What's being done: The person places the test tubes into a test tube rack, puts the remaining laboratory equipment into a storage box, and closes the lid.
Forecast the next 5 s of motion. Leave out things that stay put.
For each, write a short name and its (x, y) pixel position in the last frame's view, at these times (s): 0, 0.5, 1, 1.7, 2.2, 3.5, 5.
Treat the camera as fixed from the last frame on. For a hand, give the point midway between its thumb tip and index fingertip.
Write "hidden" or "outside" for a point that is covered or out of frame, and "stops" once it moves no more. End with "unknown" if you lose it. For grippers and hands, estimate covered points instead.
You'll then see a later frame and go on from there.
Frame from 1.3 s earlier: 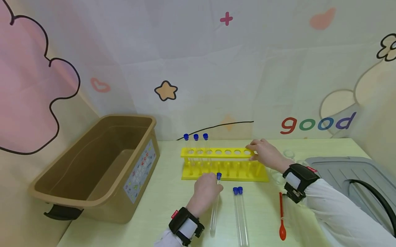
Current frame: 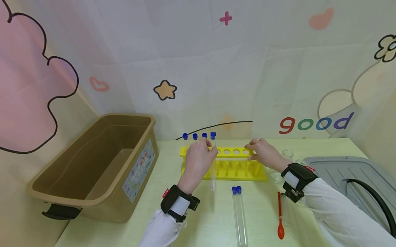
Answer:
clear test tube with blue cap: (213, 163) (214, 154) (214, 145) (213, 147) (215, 148) (217, 154) (218, 155)
left hand: (215, 146) (215, 139) (216, 132) (216, 132) (218, 134) (219, 142) (229, 178)

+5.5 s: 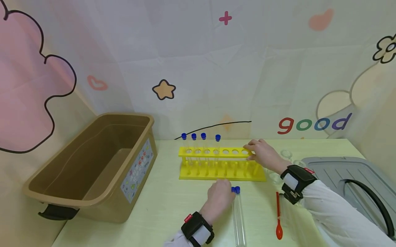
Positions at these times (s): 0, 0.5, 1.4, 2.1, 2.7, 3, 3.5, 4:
clear test tube with blue cap: (236, 217) (233, 217) (220, 214) (219, 201) (219, 189) (220, 180) (223, 165) (223, 150)
left hand: (231, 190) (230, 193) (224, 190) (223, 181) (223, 170) (223, 164) (226, 148) (227, 136)

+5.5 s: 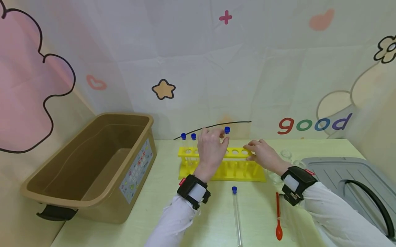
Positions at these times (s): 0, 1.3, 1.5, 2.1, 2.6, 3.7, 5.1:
clear test tube with blue cap: (238, 217) (238, 217) (238, 217) (238, 217) (238, 217) (232, 217) (228, 179)
left hand: (228, 134) (224, 139) (224, 140) (226, 139) (235, 152) (235, 198) (231, 165)

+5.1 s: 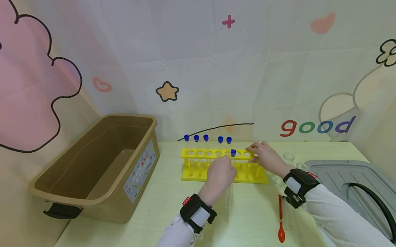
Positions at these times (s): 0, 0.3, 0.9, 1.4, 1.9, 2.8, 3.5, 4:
clear test tube with blue cap: (231, 180) (234, 166) (239, 148) (239, 147) (239, 152) (238, 157) stops
left hand: (234, 167) (236, 154) (242, 137) (242, 136) (242, 141) (239, 147) (219, 154) (194, 161)

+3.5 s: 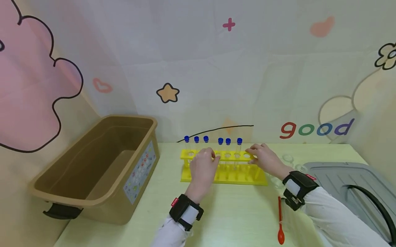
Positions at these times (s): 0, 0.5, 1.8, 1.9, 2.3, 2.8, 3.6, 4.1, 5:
clear test tube with blue cap: (219, 158) (219, 158) (219, 158) (219, 158) (219, 158) (224, 152) (231, 149) (235, 147) (248, 143)
clear test tube with blue cap: (228, 158) (228, 158) (228, 158) (228, 158) (228, 158) (232, 152) (239, 148) (243, 145) (255, 143)
clear test tube with blue cap: (238, 158) (238, 158) (238, 158) (238, 158) (238, 158) (241, 150) (248, 146) (252, 144) (263, 141)
yellow test tube rack: (224, 167) (224, 167) (224, 167) (224, 167) (223, 166) (227, 161) (234, 157) (238, 154) (249, 152)
brown plastic storage box: (99, 169) (99, 169) (99, 169) (99, 169) (99, 169) (99, 169) (99, 169) (99, 168) (106, 165)
left hand: (219, 155) (194, 162) (195, 163) (195, 162) (195, 162) (201, 161) (166, 155) (142, 160) (143, 163)
right hand: (247, 156) (247, 156) (238, 157) (232, 160) (224, 162) (230, 156) (237, 149) (242, 147) (253, 144)

